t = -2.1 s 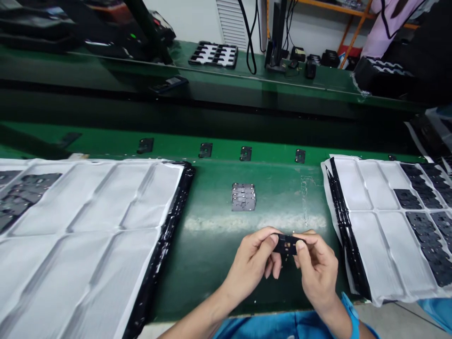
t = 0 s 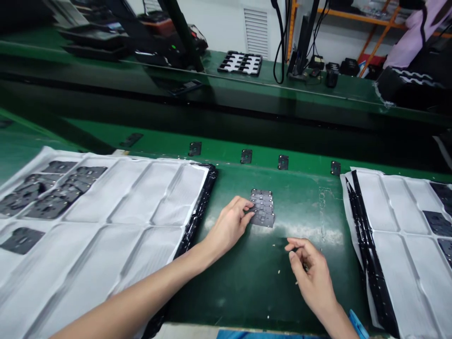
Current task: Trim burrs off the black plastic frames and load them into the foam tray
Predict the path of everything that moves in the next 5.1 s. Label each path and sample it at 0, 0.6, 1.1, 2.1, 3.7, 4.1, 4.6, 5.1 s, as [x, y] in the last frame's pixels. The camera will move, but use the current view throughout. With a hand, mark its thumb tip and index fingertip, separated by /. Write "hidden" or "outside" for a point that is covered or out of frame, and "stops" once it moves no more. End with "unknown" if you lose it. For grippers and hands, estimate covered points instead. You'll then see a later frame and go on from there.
black plastic frame: [246, 156] [246, 156] [258, 152] hidden hidden hidden hidden [428, 280]
left hand: [251, 211]/[253, 210] [259, 223]/[260, 216] [259, 158]/[249, 156] [317, 255]/[313, 271] unknown
right hand: [291, 253]/[287, 245] [291, 250]/[282, 244] [289, 252]/[281, 246] [331, 252]/[320, 253] [329, 250]/[320, 263] [327, 253]/[318, 256] stops

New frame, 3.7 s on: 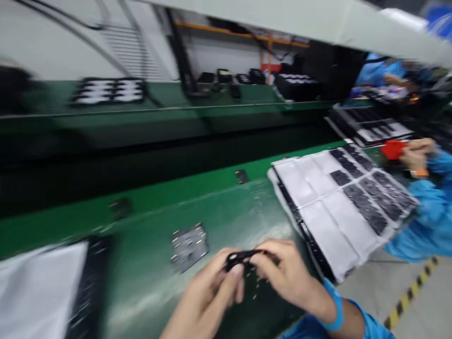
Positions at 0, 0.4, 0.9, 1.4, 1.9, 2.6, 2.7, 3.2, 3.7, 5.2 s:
black plastic frame: [244, 258] [237, 261] [237, 264] [240, 261] [243, 260] [254, 252] [254, 250] [246, 257] [246, 260] [243, 280]
right hand: [250, 256]/[250, 273] [251, 260]/[245, 268] [249, 263]/[240, 272] [251, 261]/[243, 271] [252, 262]/[244, 271] [262, 250]/[256, 258] [263, 250]/[256, 258] [256, 257]/[248, 268] [255, 259]/[251, 270] [248, 263]/[245, 274]

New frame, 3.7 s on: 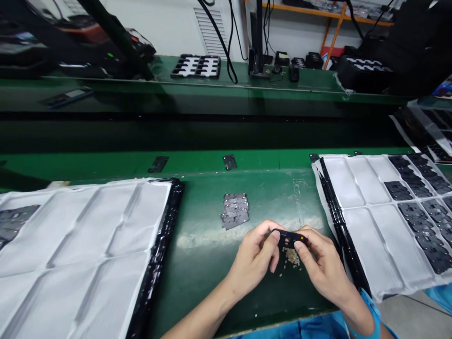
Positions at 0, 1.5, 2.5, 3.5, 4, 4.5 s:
black plastic frame: [288, 238] [282, 255] [247, 253] [238, 227] stops
black plastic frame: [158, 164] [158, 164] [158, 164] hidden hidden [225, 156]
left hand: [282, 230]/[284, 238] [277, 250]/[282, 253] [230, 250]/[236, 251] unknown
right hand: [297, 241]/[290, 249] [293, 242]/[285, 250] [259, 252]/[255, 253] [272, 254]/[266, 245] [275, 260]/[265, 254] [278, 257]/[266, 258]

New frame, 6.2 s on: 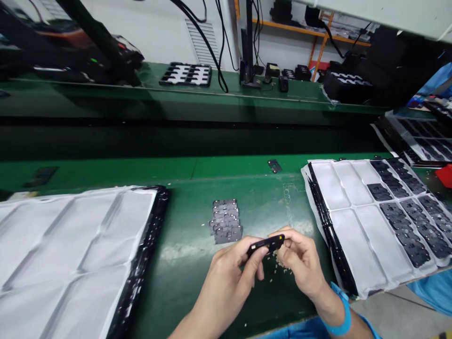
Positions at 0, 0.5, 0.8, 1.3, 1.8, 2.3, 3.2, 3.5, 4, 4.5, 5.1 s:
left hand: [266, 250]/[269, 256] [258, 240]/[268, 256] [257, 240]/[267, 257] [257, 241]/[269, 250] [256, 235]/[268, 249] [258, 235]/[269, 249] [263, 240]/[268, 253] [265, 236]/[267, 254] [263, 240]/[268, 257] [259, 240]/[265, 261] [263, 250]/[264, 275]
right hand: [278, 245]/[270, 246] [282, 250]/[270, 251] [282, 254]/[268, 252] [280, 251]/[266, 247] [279, 252]/[265, 246] [282, 248]/[268, 239] [282, 242]/[273, 243] [282, 238]/[272, 242] [281, 243]/[271, 238] [282, 246]/[272, 238] [282, 241]/[279, 251]

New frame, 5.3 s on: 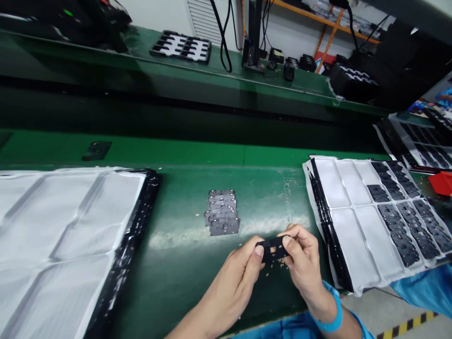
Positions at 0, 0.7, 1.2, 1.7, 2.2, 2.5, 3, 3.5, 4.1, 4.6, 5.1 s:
black plastic frame: [273, 249] [276, 240] [228, 239] [224, 230] stops
black plastic frame: [97, 151] [97, 151] [97, 151] [97, 151] [113, 149] [148, 135] [242, 270] [265, 262] [262, 250] [269, 244] [269, 250]
left hand: [263, 247]/[261, 270] [265, 255]/[270, 245] [220, 236]/[219, 239] [206, 231]/[209, 224] [135, 143]/[121, 140] [175, 149]/[173, 149] [257, 251]/[248, 275] [263, 255]/[252, 274] [263, 249]/[251, 265] [259, 241]/[265, 259] [260, 236]/[266, 254]
right hand: [284, 234]/[282, 246] [287, 232]/[281, 232] [258, 256]/[256, 245] [257, 255]/[247, 253] [266, 253]/[253, 256] [267, 249]/[254, 247] [267, 242]/[259, 243] [276, 243]/[269, 249] [276, 247]/[268, 247] [283, 238]/[276, 246] [282, 245]/[271, 249]

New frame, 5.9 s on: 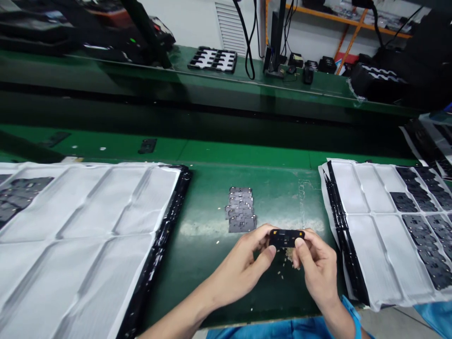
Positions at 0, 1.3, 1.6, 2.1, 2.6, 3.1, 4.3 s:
black plastic frame: [287, 237] [283, 244] [285, 249] [282, 251] [278, 252] [268, 248] [246, 234]
left hand: [278, 245]/[282, 251] [274, 235]/[281, 244] [281, 241]/[287, 247] [276, 245]/[287, 248] [272, 247]/[282, 247] [256, 241]/[268, 248] [244, 285]/[230, 253]
right hand: [298, 238]/[293, 250] [292, 249]/[286, 240] [297, 241]/[288, 246] [294, 238]/[288, 249] [288, 242]/[280, 246] [274, 256]/[271, 252] [287, 271]/[270, 252]

